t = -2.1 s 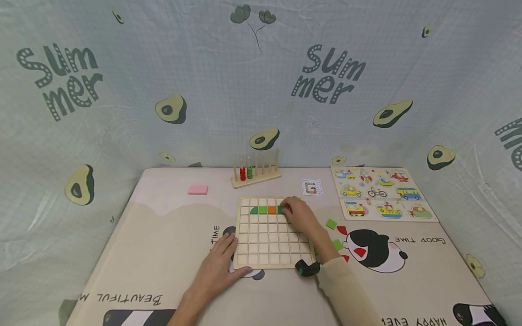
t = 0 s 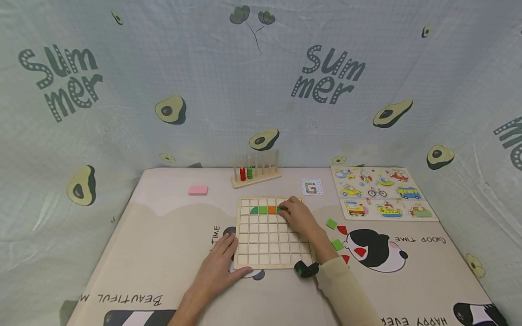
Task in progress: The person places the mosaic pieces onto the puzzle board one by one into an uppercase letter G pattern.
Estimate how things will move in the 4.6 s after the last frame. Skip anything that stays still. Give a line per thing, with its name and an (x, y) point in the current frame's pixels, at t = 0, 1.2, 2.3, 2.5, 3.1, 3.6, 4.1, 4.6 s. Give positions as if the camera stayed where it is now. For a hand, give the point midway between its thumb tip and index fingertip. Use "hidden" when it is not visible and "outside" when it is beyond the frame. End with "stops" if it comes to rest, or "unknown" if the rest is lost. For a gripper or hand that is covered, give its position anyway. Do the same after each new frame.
light green square tile: (331, 224) (331, 224) hidden hidden (332, 223) (331, 222) (325, 218) (315, 214)
right hand: (275, 210) (291, 211) (323, 214) (326, 216) (326, 223) (325, 223) (320, 220) (311, 215)

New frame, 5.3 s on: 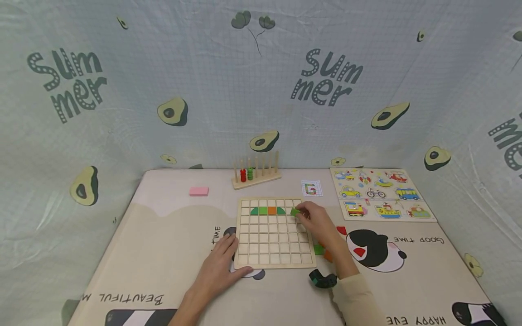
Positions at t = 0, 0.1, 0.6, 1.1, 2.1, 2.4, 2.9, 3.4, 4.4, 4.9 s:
light green square tile: (295, 212) (292, 212) (278, 213) (265, 216) (254, 219) stops
right hand: (293, 212) (289, 212) (274, 213) (263, 215) (252, 217) (251, 217) (252, 217) (251, 219) (262, 215) (277, 216)

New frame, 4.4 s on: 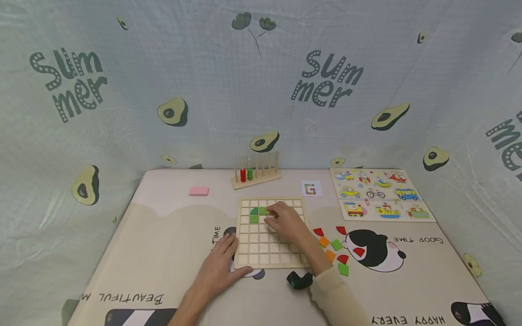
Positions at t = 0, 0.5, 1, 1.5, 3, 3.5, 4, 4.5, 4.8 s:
orange square tile: (324, 242) hidden hidden hidden (323, 240) (323, 239) (321, 234) (315, 228) (310, 225)
right hand: (262, 215) (277, 216) (295, 218) (309, 225) (321, 243) (320, 241) (318, 236) (311, 230) (307, 226)

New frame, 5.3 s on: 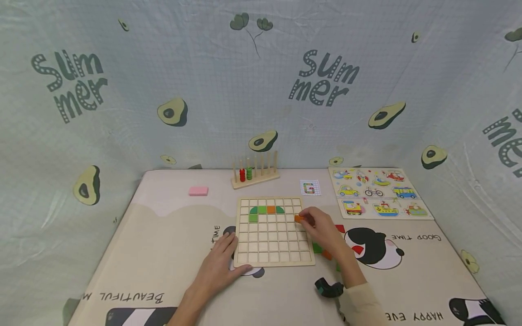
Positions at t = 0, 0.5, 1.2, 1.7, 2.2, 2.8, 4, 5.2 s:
orange square tile: (299, 218) (285, 217) (266, 222) (258, 224) (254, 225) stops
right hand: (296, 219) (282, 218) (264, 222) (256, 223) (252, 223) (250, 225) (251, 228) (269, 223)

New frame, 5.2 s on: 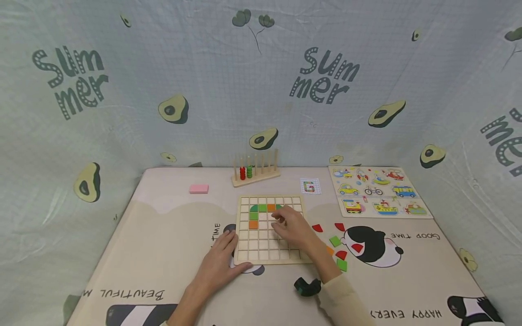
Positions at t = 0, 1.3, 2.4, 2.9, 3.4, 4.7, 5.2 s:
light green square tile: hidden hidden (335, 240) (334, 239) (333, 238) (308, 223) (292, 220)
right hand: (269, 221) (308, 227) (331, 240) (329, 240) (329, 240) (305, 224) (290, 220)

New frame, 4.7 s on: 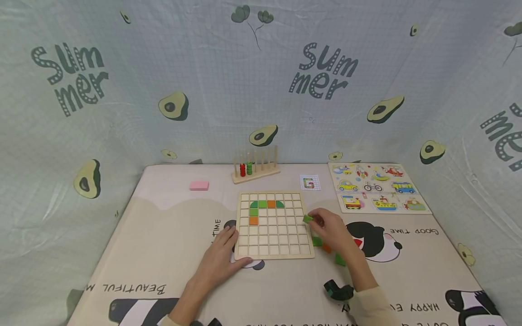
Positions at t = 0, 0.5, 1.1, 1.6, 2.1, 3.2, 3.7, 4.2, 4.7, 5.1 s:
light green square tile: (308, 219) (292, 216) (277, 218) (264, 222) (255, 228) stops
right hand: (304, 220) (289, 217) (276, 218) (263, 222) (253, 227) (250, 229) (251, 228) (257, 225) (269, 222) (279, 221)

